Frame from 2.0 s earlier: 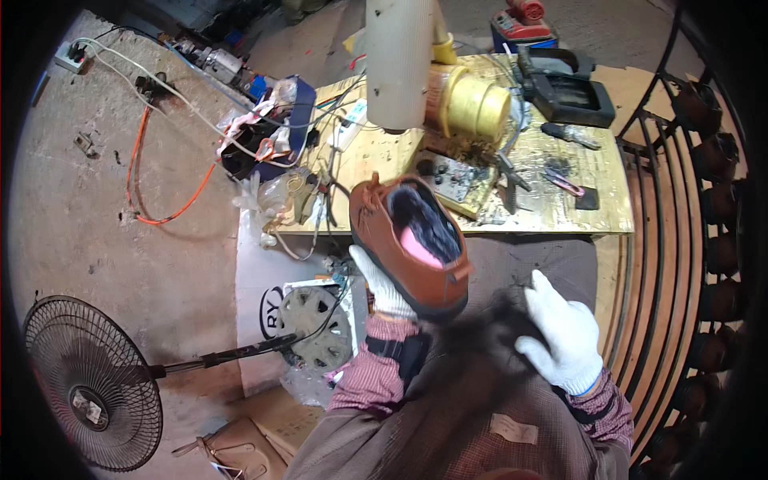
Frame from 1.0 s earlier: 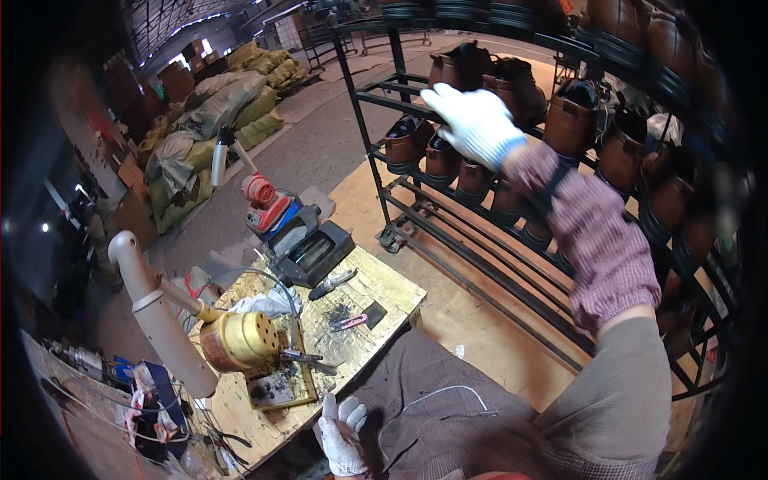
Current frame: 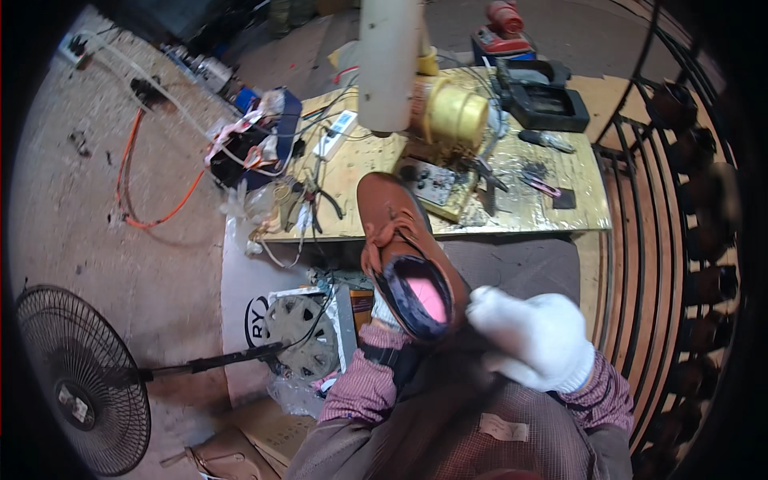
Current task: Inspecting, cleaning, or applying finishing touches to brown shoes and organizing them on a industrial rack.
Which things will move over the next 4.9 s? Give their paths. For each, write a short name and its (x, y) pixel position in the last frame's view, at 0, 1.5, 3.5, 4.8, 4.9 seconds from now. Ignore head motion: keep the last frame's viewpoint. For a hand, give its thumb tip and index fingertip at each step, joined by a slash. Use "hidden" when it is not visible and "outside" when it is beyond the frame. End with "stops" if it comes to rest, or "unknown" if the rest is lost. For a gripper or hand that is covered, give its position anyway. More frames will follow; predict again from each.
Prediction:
brown leather shoe: (408, 254) (348, 165) (390, 223) (712, 275) hidden
left hand: (381, 266)/(393, 241) (327, 164)/(297, 178) (351, 231)/(364, 209) (485, 245)/(519, 222) (482, 235)/(514, 226)
right hand: (493, 360)/(474, 312) (549, 331)/(552, 301) (523, 335)/(522, 319) (642, 388)/(667, 378) unknown

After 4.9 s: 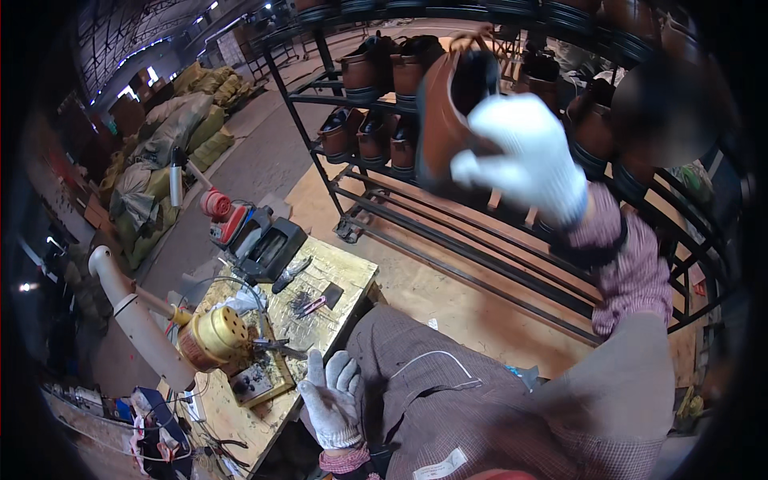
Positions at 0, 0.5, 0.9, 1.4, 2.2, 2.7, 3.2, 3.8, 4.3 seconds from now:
brown leather shoe: (456, 114) (483, 81) stops
brown leather shoe: (538, 82) (539, 101) (315, 381) (258, 412) (251, 410) (193, 404) (230, 417) (227, 429) (253, 435)
left hand: (291, 383)/(311, 352) (290, 396)/(312, 366) (303, 402)/(326, 372) (274, 433)/(274, 412) (237, 430)/(248, 407) (182, 411)/(190, 438) (214, 429)/(225, 445) (216, 458)/(222, 440) (248, 469)/(248, 438)
right hand: (461, 171)/(468, 139) (521, 97)/(540, 93) (401, 417)/(373, 394) (382, 399)/(358, 392) (381, 385)/(367, 378) (387, 375)/(373, 367) (302, 406)/(274, 409) (409, 390)/(402, 388) (409, 382)/(397, 378)

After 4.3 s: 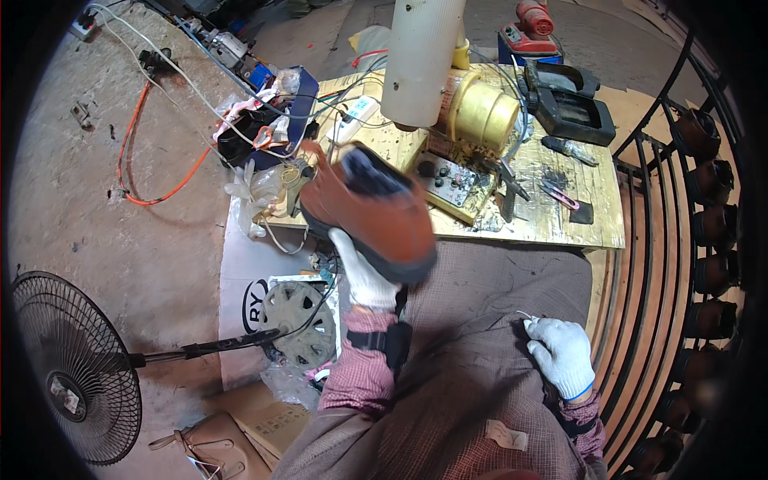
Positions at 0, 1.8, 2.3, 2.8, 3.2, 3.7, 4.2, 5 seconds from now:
brown leather shoe: hidden hidden hidden (587, 364) (455, 285) (413, 204) (378, 258) (393, 231)
left hand: (322, 235)/(357, 206) (506, 273)/(532, 259) (473, 263)/(506, 258) (482, 303)/(503, 294) (416, 275)/(442, 262) (392, 239)/(420, 226) (357, 253)/(388, 236) (324, 245)/(372, 213)

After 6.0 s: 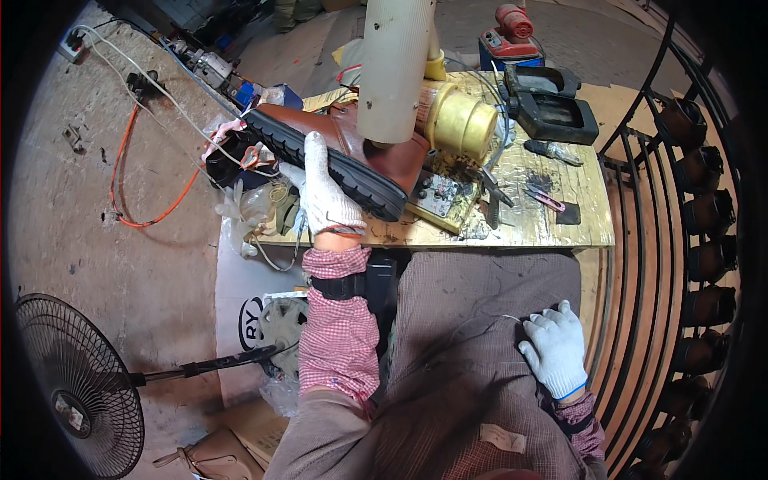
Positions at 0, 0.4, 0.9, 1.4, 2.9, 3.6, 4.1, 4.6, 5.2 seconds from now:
brown leather shoe: (342, 156) (334, 164) (482, 315) hidden hidden hidden hidden hidden hidden
brown leather shoe: hidden hidden hidden hidden (614, 458) (476, 310) (408, 242) (414, 240) (378, 241)
small dark sandpaper pad: (569, 214) (569, 214) (569, 214) (569, 214) (569, 214) (569, 214) (570, 235) (589, 235) (551, 282)
left hand: (310, 138)/(290, 151) (289, 155)/(292, 171) (399, 274)/(446, 259) (503, 292)/(536, 287) (485, 300)/(504, 284) unknown
right hand: (523, 345)/(533, 323) (507, 337)/(512, 311) (487, 421)/(500, 380) unknown

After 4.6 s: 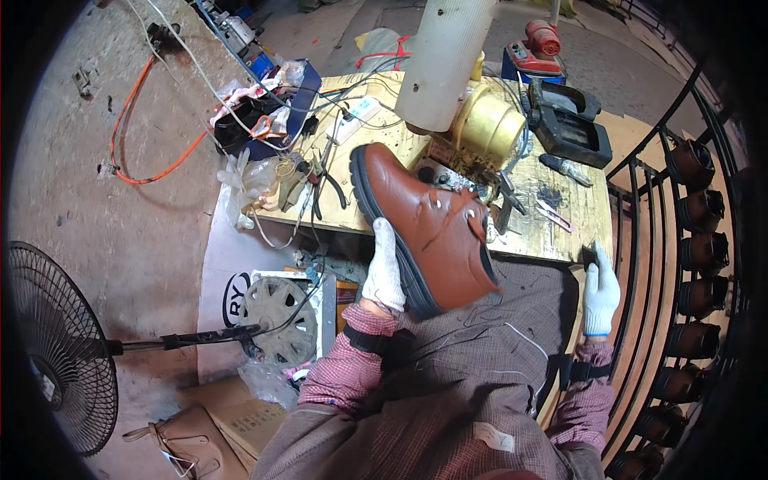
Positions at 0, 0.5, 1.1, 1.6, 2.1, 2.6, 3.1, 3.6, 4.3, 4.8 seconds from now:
brown leather shoe: (426, 234) (389, 230) (392, 256) (399, 241) (396, 252) (394, 272) (385, 275) (375, 237) (373, 124) (381, 205)
small dark sandpaper pad: (589, 254) (555, 293) (491, 283) (429, 303) (439, 330) (472, 308) (477, 279) (580, 218) (568, 229) (568, 229)
left hand: (378, 218)/(421, 212) (348, 229)/(371, 212) (338, 249)/(380, 223) (340, 246)/(374, 220) (341, 245)/(381, 224) (396, 244)/(371, 223) (367, 253)/(370, 239) (344, 227)/(352, 202) (365, 103)/(309, 126) (352, 194)/(319, 194)
right hand: (593, 267)/(598, 248) (560, 302)/(552, 275) (482, 297)/(490, 257) (448, 312)/(444, 278) (454, 331)/(447, 302) (474, 313)/(477, 276) (473, 286)/(473, 250) (579, 229)/(584, 202) (545, 318)/(556, 281) (454, 313)/(455, 305)

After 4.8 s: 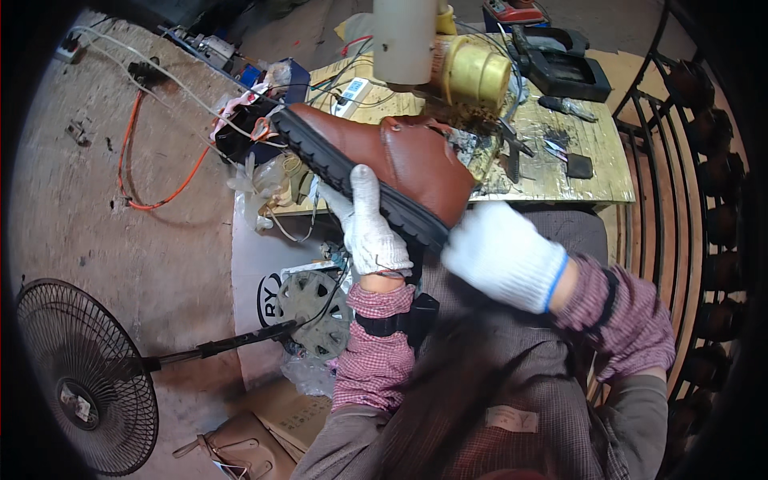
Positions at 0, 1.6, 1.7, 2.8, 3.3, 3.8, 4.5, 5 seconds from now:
brown leather shoe: (384, 170) (500, 284) (499, 286) (493, 291) (458, 267) (415, 255) (424, 256) (600, 321)
small dark sandpaper pad: (580, 167) hidden hidden (538, 250) (590, 202) (600, 173) stops
left hand: (353, 166)/(326, 177) (483, 270)/(502, 272) (481, 271)/(500, 272) (471, 271)/(494, 279) (431, 258)/(463, 256) (419, 254)/(433, 239) (368, 276)/(362, 282) (482, 251)/(526, 256)
right hand: (480, 270)/(480, 262) (535, 242)/(539, 222) (536, 253)/(538, 234) (542, 260)/(547, 250) (588, 217)/(590, 197) (588, 260)/(590, 221) (517, 322)/(511, 281) (546, 437)/(584, 403)

